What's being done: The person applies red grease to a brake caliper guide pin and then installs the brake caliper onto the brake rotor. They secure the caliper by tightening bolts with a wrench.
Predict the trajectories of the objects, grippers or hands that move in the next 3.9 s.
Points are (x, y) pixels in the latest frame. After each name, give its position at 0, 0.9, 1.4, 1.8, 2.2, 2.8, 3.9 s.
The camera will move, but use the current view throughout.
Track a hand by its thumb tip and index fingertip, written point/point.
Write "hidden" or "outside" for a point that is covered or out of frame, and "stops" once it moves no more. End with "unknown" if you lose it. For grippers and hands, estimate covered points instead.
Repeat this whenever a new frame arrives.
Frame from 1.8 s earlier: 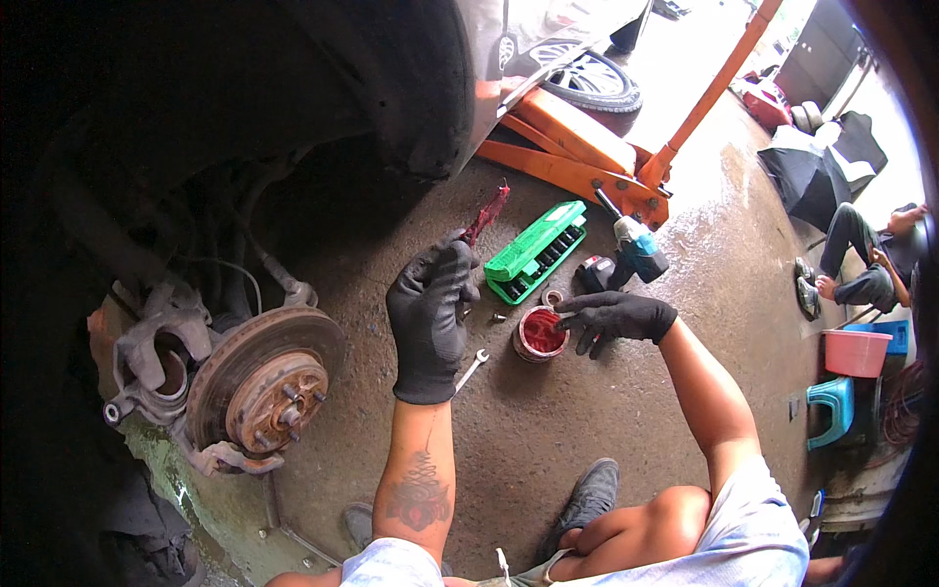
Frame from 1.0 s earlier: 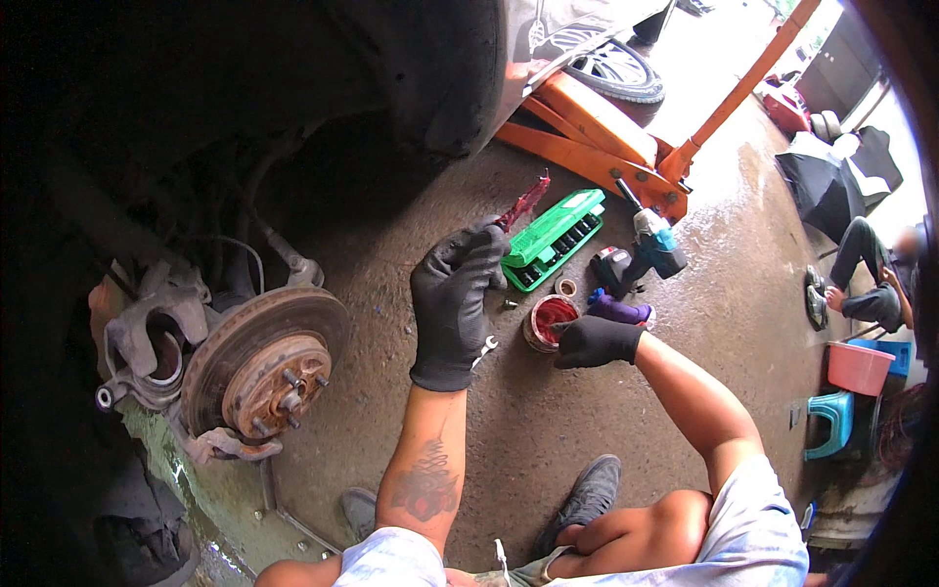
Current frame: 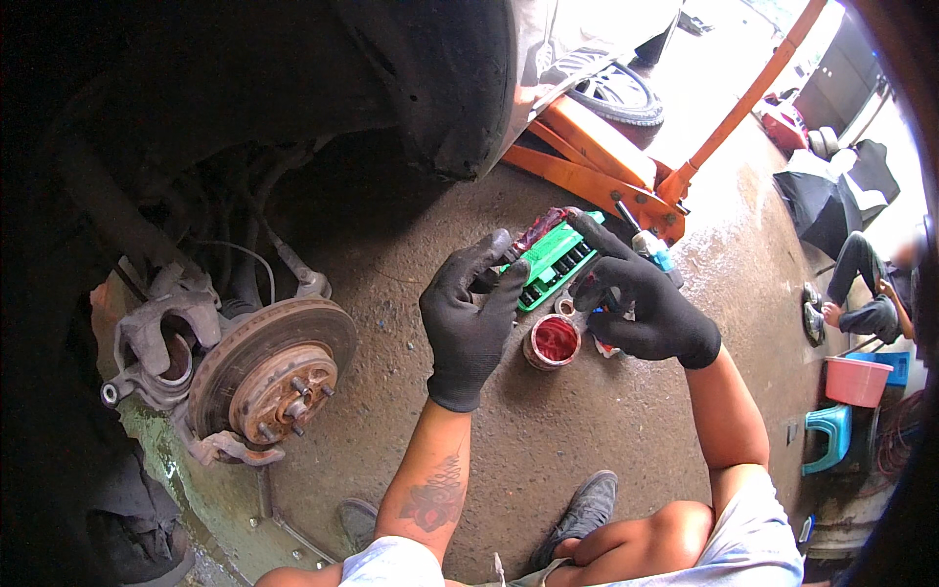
greased caliper guide pin: (536, 232) (519, 228) (500, 228) (500, 222) (509, 225) (507, 227) (508, 235)
left hand: (520, 272)/(501, 243) (491, 261)/(491, 246) (475, 259)/(475, 250) (466, 255)/(492, 243) (476, 260)/(494, 251) (488, 257)/(482, 245) (485, 264)/(481, 253)
right hand: (600, 321)/(594, 306) (583, 336)/(572, 315) (573, 343)/(546, 246) (571, 345)/(544, 247) (566, 350)/(541, 249) (607, 318)/(580, 280) (561, 369)/(544, 339)

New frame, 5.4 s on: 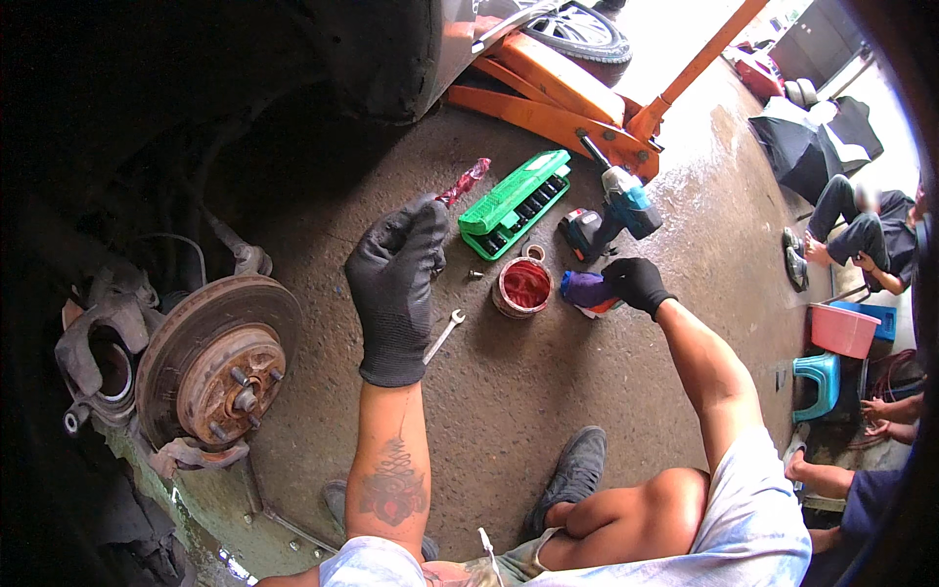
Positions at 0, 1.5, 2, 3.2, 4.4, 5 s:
greased caliper guide pin: (462, 183) (473, 188) (481, 186) (525, 184) (492, 191) (503, 194)
left hand: (431, 220)/(430, 206) (443, 219)/(437, 207) (450, 221)/(445, 203) (482, 204)/(481, 184) (457, 210)/(456, 189) (456, 216)/(455, 191)
right hand: (611, 284)/(606, 276) (597, 292)/(590, 281) (606, 280)/(612, 264) (620, 267)/(624, 268) (604, 235)/(596, 242) (591, 208)/(542, 240)

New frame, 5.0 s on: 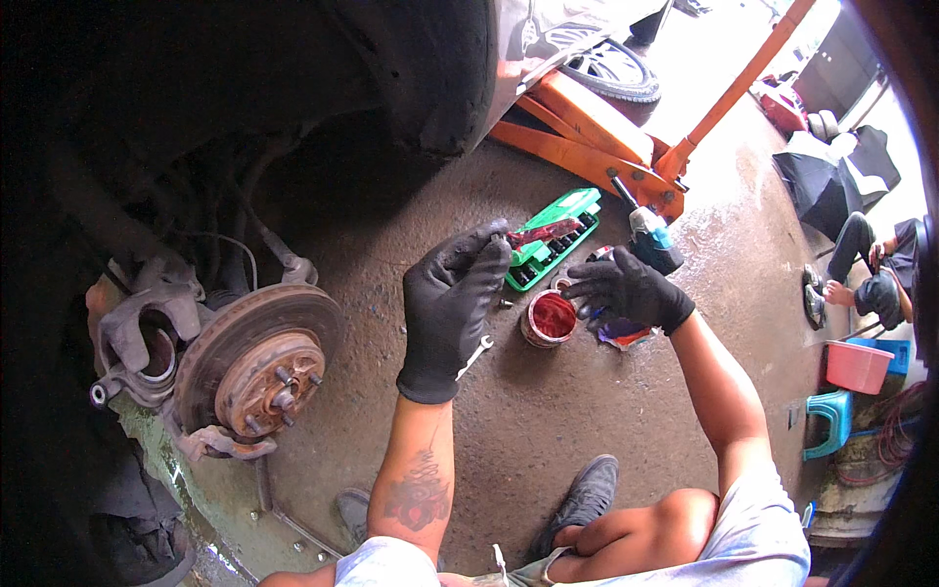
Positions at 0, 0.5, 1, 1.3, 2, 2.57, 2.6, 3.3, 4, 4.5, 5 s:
greased caliper guide pin: (544, 232) (556, 235) (585, 239) (564, 281) (660, 309) (621, 343) (619, 365) (129, 428) (170, 364) stops
purple rag: (621, 332) (614, 318) (622, 321) (631, 314) (574, 276) (574, 230) (564, 236) hidden hidden hidden hidden
grey brake caliper: (144, 332) (144, 332) (144, 332) (144, 332) (144, 332) (144, 332) (144, 332) (144, 332) (144, 332) (150, 350) (216, 279)
left hand: (503, 249)/(502, 226) (520, 246)/(517, 227) (557, 253)/(555, 239) (537, 291)/(538, 280) (631, 311)/(634, 290) (584, 344)/(580, 326) (590, 362)/(582, 346) (114, 438)/(114, 407) (150, 370)/(159, 355) (153, 376)/(160, 356) (146, 375)/(154, 355)
right hand: (620, 246)/(574, 275) (607, 345)/(600, 332) (634, 318)/(641, 305) (645, 312)/(647, 312) (599, 298)/(588, 265) (569, 253)/(571, 219) (568, 255)/(573, 218) (446, 234)/(418, 194) (158, 278)/(139, 200) (146, 301)/(116, 290) (240, 216)/(204, 188)

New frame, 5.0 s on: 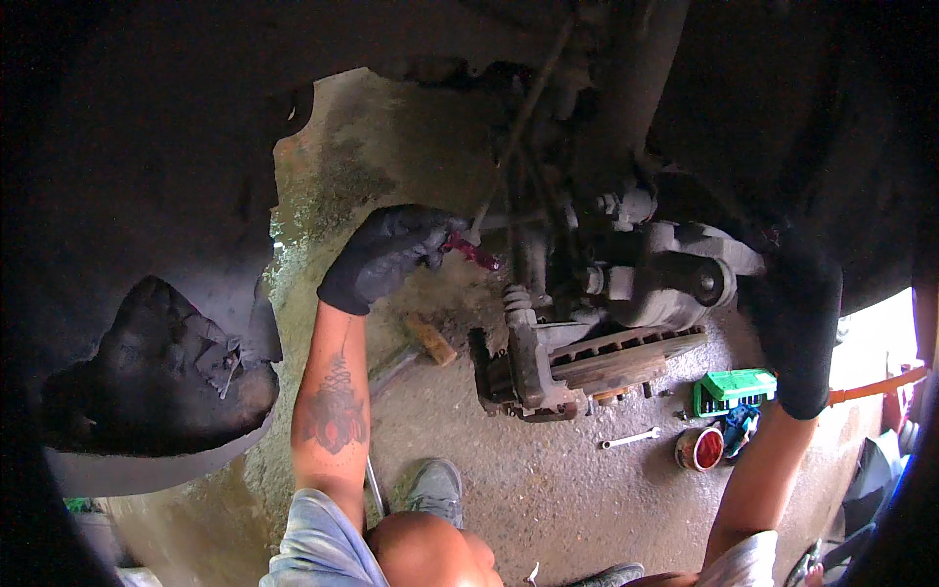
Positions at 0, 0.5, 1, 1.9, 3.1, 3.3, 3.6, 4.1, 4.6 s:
greased caliper guide pin: (471, 251) (489, 247) (498, 258) (510, 265) stops
left hand: (432, 233)/(453, 223) (458, 220)/(474, 206) (478, 223)/(495, 213) (495, 245)/(517, 232) (478, 241)/(509, 247) (476, 243)/(511, 244) (482, 240)/(514, 241) (482, 241)/(511, 246) (485, 248)/(509, 251)
right hand: (754, 279)/(753, 231) (726, 283)/(738, 249) (732, 284)/(747, 243) (731, 285)/(748, 246) stops

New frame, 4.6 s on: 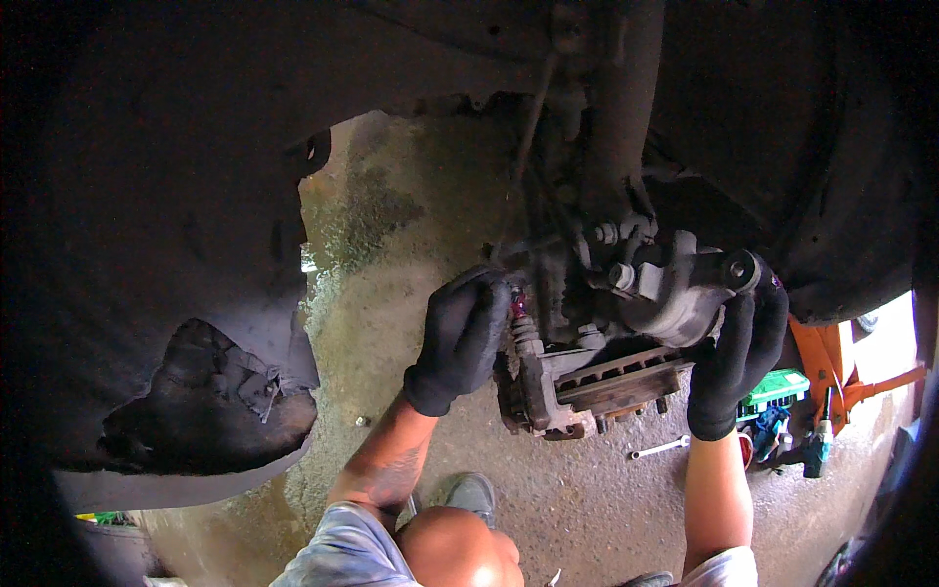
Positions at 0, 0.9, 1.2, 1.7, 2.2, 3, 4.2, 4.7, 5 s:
grey brake caliper: (682, 292) (683, 287) (684, 286) (702, 283) (689, 287) stops
rusty hammer: (482, 393) (482, 393) (482, 393) (467, 362) (467, 358) (472, 208) (484, 248) (475, 229) (480, 242)
left hand: (496, 283)/(522, 281) (474, 236)/(514, 265) (451, 165)/(508, 177) (457, 368)/(444, 358) (470, 370)/(460, 364) (469, 222)/(453, 205) (480, 253)/(464, 229) (462, 224)/(446, 190) (486, 251)/(464, 221)

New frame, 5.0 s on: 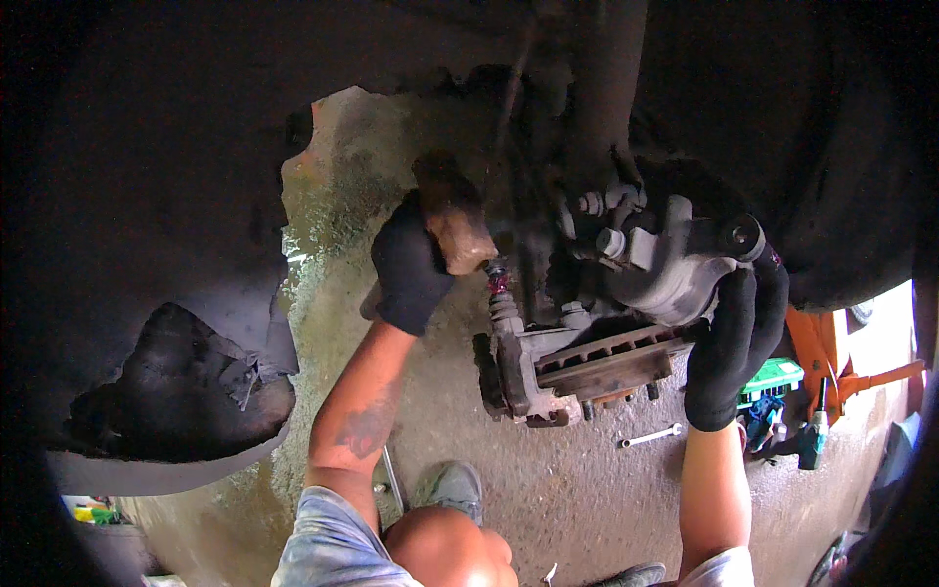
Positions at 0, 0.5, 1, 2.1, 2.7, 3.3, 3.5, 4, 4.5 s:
rusty hammer: (455, 217) (436, 162) (463, 216) (431, 185) (454, 216) (481, 233) (475, 228) (460, 226) (441, 179)
left hand: (466, 230)/(442, 199) (430, 187)/(415, 161) (440, 223)/(434, 182) (429, 208)/(429, 182) (438, 231)/(430, 204) (472, 248)/(460, 215) (465, 238)/(453, 206) (451, 235)/(437, 213) (440, 210)/(429, 179)

